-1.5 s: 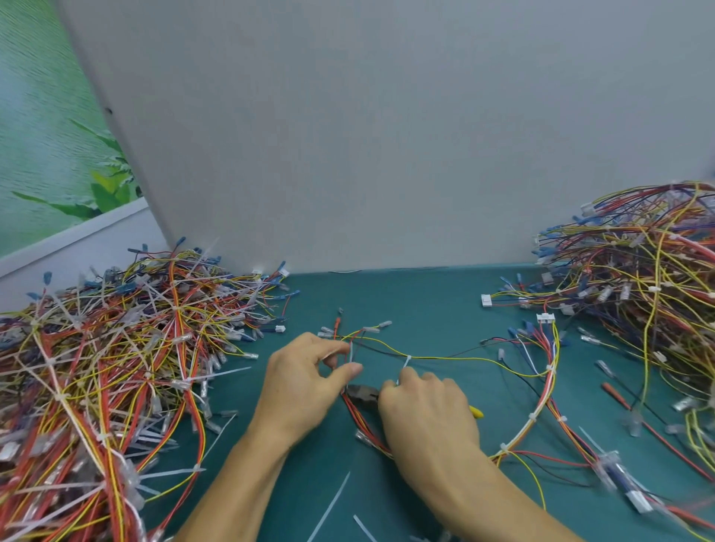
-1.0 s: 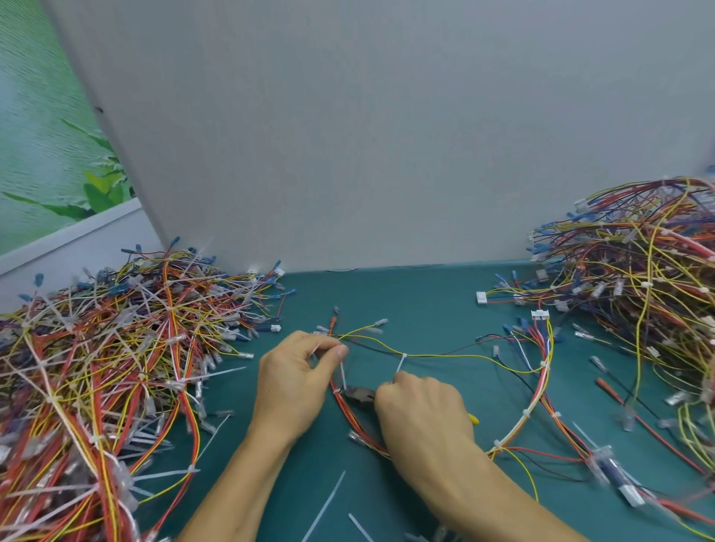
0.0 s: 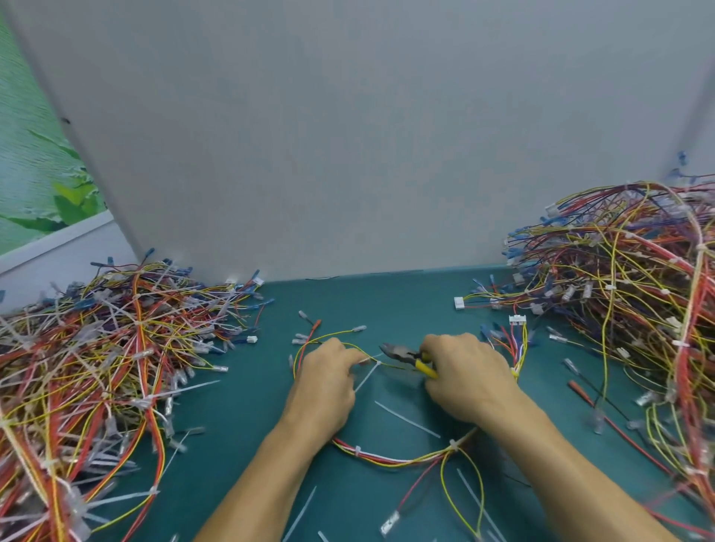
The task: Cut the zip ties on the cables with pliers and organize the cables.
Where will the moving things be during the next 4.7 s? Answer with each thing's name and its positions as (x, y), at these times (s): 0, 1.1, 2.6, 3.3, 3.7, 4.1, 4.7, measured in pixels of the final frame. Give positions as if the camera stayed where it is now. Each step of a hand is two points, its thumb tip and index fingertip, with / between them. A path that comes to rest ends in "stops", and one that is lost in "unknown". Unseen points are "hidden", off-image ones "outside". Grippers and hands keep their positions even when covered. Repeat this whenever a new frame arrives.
yellow-handled cutting pliers: (418, 362) (421, 370) (412, 385) (457, 330) (485, 362) (489, 351) (490, 259)
red and yellow cable bundle: (413, 462) (410, 465) (408, 464) (410, 463) (421, 463) (425, 454) (412, 373)
white zip tie tail: hidden (356, 340) (369, 350) (355, 313) hidden hidden hidden
white zip tie tail: (366, 378) (364, 366) (359, 363) (345, 316) hidden hidden hidden
left hand: (347, 367)/(371, 353) (362, 356)/(366, 366) (371, 363)/(373, 368) (359, 335)/(365, 354) (414, 525)/(405, 508) (416, 447)/(405, 437) (421, 359)/(433, 352)
right hand: (433, 367)/(426, 356) (434, 366)/(418, 348) (437, 378)/(430, 374) (467, 343)/(471, 340) (497, 385)/(511, 391) (497, 382)/(506, 373) (451, 264)/(462, 268)

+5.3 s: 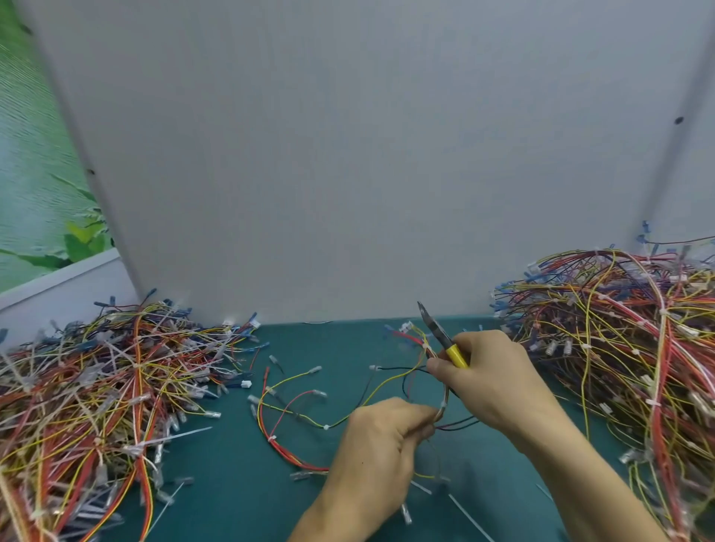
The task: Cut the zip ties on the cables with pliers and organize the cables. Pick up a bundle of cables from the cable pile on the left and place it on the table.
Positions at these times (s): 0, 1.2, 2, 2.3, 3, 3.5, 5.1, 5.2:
yellow-handled cutting pliers: (450, 349) (551, 320) (568, 308) (664, 218) (645, 157) (614, 262) outside (544, 250)
red and yellow cable bundle: (436, 416) (414, 365) (431, 372) (530, 375) outside outside hidden hidden
left hand: (429, 418)/(443, 416) (317, 370)/(310, 356) (324, 381)/(328, 381) (309, 382)/(322, 395) (324, 389)/(332, 401) (330, 392)/(337, 399) (343, 409)/(346, 404) (344, 409)/(346, 404)
right hand: (422, 356)/(446, 374) (507, 305)/(521, 301) (526, 292)/(533, 286) (609, 194)/(613, 195) (689, 160)/(678, 150) (647, 275)/(639, 267) (690, 119)/(680, 126) (503, 234)/(498, 230)

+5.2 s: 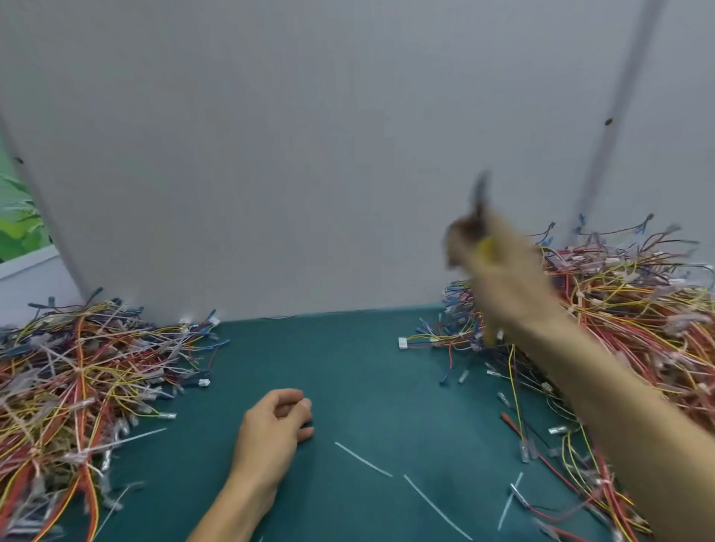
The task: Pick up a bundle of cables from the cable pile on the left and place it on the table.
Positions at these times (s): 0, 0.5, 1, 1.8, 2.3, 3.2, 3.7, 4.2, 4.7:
yellow-handled cutting pliers: (484, 240) (546, 260) (506, 271) (401, 411) (402, 412) (402, 412) (401, 411) (423, 365) (264, 354)
red and yellow cable bundle: hidden hidden hidden (73, 409) (76, 367) (108, 348) (202, 320) (284, 383) (293, 394)
large heap of trimmed cables: (609, 341) (601, 324) (589, 318) (470, 295) stops
left hand: (304, 401)/(306, 397) (303, 404)/(305, 399) (305, 404)/(307, 399) (228, 357)/(221, 350) (90, 373)/(79, 352) (127, 335)/(120, 327) (238, 327)/(240, 321) (304, 399)/(315, 398) (304, 415)/(324, 415)
right hand: (447, 226)/(444, 222) (527, 244)/(521, 247) (485, 257)/(480, 263) (379, 405)/(404, 404) (380, 403)/(402, 400) (378, 402)/(401, 402) (380, 403)/(402, 405) (402, 367)/(419, 377) (250, 376)/(274, 368)

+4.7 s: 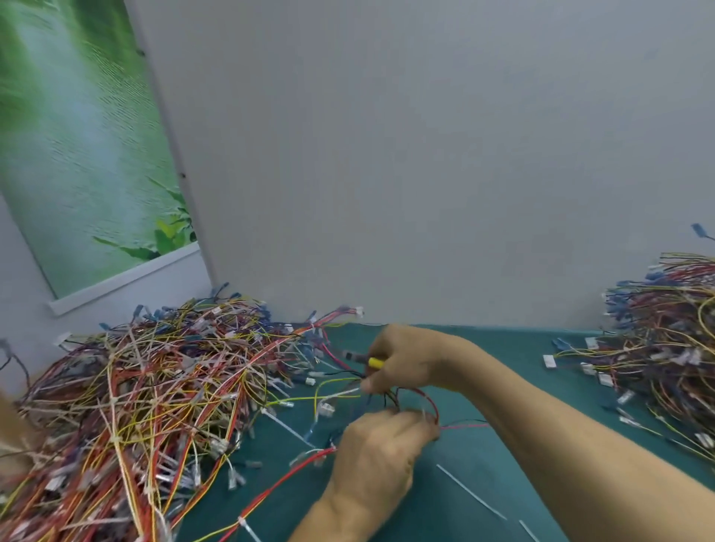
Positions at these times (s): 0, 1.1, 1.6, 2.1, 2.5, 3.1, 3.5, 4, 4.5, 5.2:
yellow-handled cutting pliers: (374, 362) (608, 225) (641, 216) (681, 206) outside (603, 319) (599, 406) (585, 412) (596, 415) (591, 424)
red and yellow cable bundle: (408, 408) (461, 320) (473, 306) (486, 291) (497, 279) (482, 406) (477, 515) (474, 524) (469, 507) (468, 519)
left hand: (414, 431)/(434, 435) (413, 391)/(405, 349) unknown
right hand: (361, 382)/(382, 377) (540, 219)/(578, 221) unknown

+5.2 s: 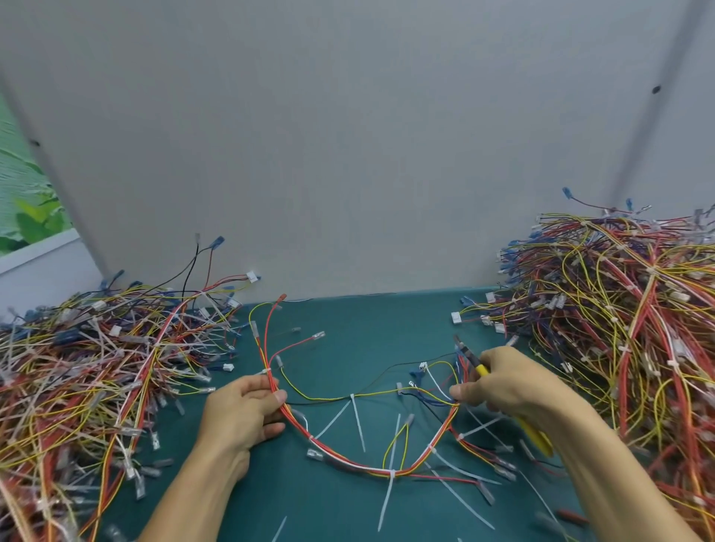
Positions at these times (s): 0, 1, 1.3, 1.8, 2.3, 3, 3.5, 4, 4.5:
yellow-handled cutting pliers: (480, 369) (488, 369) (475, 372) (476, 382) (491, 368) (477, 394) (495, 373) (468, 388) (459, 407)
red and yellow cable bundle: (378, 470) (376, 439) (367, 468) (376, 475) (379, 474) (377, 480) (377, 480) (385, 464) (379, 442)
left hand: (285, 395)/(280, 386) (273, 404)/(248, 393) (259, 410)/(243, 390) (267, 447)/(237, 449) (296, 423)/(298, 415) (306, 463)/(324, 451) (276, 425)/(286, 402) (309, 440)/(316, 439) (293, 433)/(309, 419)
right hand: (444, 392)/(470, 391) (456, 395)/(478, 384) (447, 408)/(470, 394) (452, 415)/(474, 401) (463, 395)/(487, 385) (450, 430)/(479, 409) (462, 403)/(490, 392) (449, 432)/(449, 402) (451, 454)/(453, 421)

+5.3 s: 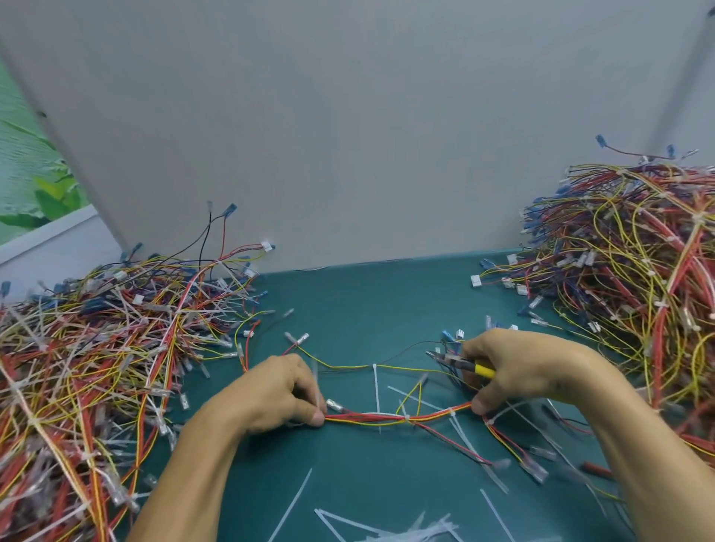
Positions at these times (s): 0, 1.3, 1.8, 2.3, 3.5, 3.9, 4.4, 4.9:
yellow-handled cutting pliers: (479, 370) (516, 376) (509, 357) (536, 330) (531, 384) (524, 380) (525, 383) (530, 388)
red and yellow cable bundle: (391, 419) (372, 424) (373, 433) (377, 439) (361, 436) stops
left hand: (321, 422)/(322, 419) (490, 391)/(495, 387) (484, 394)/(488, 396) (490, 371)/(479, 374) (458, 367)/(473, 377) (462, 368)/(476, 381) (463, 370)/(474, 382) (453, 360)/(459, 363)
right hand: (469, 409)/(478, 384) (507, 404)/(515, 387) (490, 389)/(494, 375) (512, 358)/(507, 344) (532, 382)/(495, 356) (547, 377)/(511, 366) (552, 380)/(531, 377) (541, 388)/(543, 385)

